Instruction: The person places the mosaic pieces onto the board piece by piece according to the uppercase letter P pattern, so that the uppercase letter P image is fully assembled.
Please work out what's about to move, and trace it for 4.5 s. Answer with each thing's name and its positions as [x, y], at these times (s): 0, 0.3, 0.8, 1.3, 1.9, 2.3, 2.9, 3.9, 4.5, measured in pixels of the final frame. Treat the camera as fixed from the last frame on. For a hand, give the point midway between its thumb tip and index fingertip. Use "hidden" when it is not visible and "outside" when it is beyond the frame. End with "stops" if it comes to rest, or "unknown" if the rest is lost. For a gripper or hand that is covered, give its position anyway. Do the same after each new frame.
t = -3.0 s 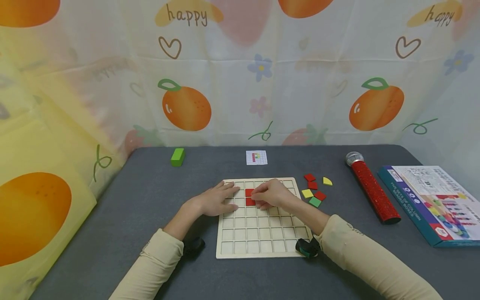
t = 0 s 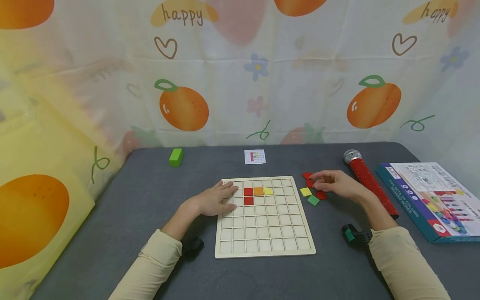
red square tile: [320, 195] [319, 194] [320, 193] [324, 187] [317, 180] [310, 178] [296, 184] [270, 201] [259, 207]
right hand: [308, 183] [310, 189] [311, 192] [314, 188] [312, 182] [304, 180] [290, 184] [266, 198] [255, 204]

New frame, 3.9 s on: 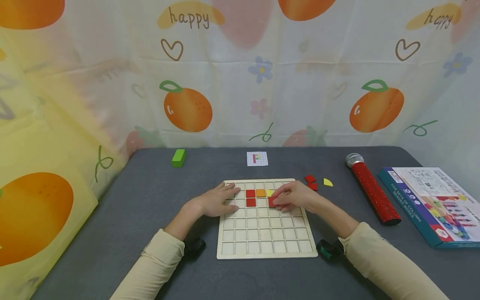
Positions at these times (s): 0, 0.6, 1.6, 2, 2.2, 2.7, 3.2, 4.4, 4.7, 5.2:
red square tile: [273, 203] [262, 208] [254, 212] stops
right hand: [268, 200] [258, 205] [249, 209] [248, 209] [248, 208] [248, 207] [250, 204] [295, 172] [303, 170] [308, 169]

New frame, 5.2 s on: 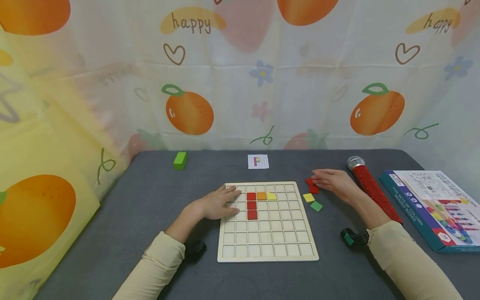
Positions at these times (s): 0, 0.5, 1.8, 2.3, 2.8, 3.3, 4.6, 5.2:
red square tile: [313, 189] [313, 189] [314, 189] [315, 188] [312, 185] [304, 193] [282, 208] [270, 217]
right hand: [309, 172] [307, 174] [304, 188] [307, 188] [307, 185] [299, 191] [278, 206] [267, 215]

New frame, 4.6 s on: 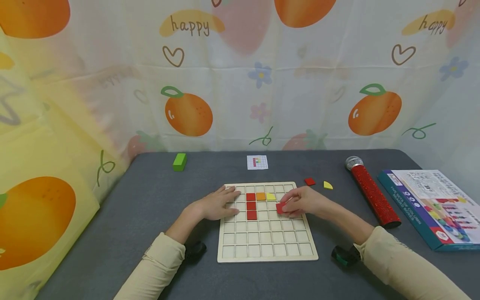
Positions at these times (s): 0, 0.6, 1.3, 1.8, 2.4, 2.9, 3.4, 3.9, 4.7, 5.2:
red square tile: [281, 208] [270, 217] [259, 223] [255, 225] stops
right hand: [277, 206] [266, 215] [254, 220] [250, 222] [248, 222] [251, 215] [270, 190] [284, 174] [295, 161] [299, 163]

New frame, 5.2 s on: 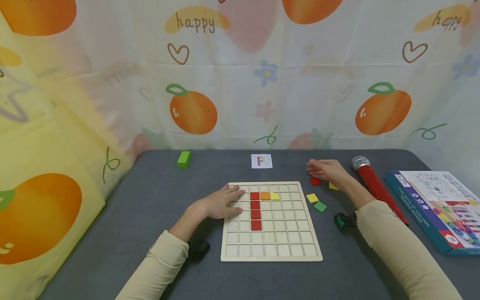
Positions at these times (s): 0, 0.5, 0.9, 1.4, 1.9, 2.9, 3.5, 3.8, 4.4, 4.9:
red square tile: [315, 181] [315, 181] [315, 181] [314, 182] [315, 181] [311, 182] [300, 201] [292, 211] [274, 227] [263, 235]
right hand: [304, 162] [306, 164] [307, 168] [307, 177] [306, 179] [306, 181] [295, 200] [288, 210] [269, 226] [258, 233]

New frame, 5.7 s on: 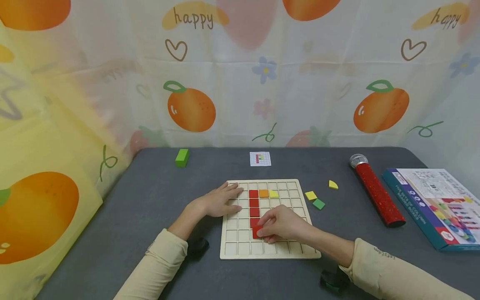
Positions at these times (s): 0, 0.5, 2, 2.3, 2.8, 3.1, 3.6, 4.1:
right hand: [252, 231] [252, 231] [299, 186] [312, 185] [314, 191] [312, 196] [309, 200] [311, 202]

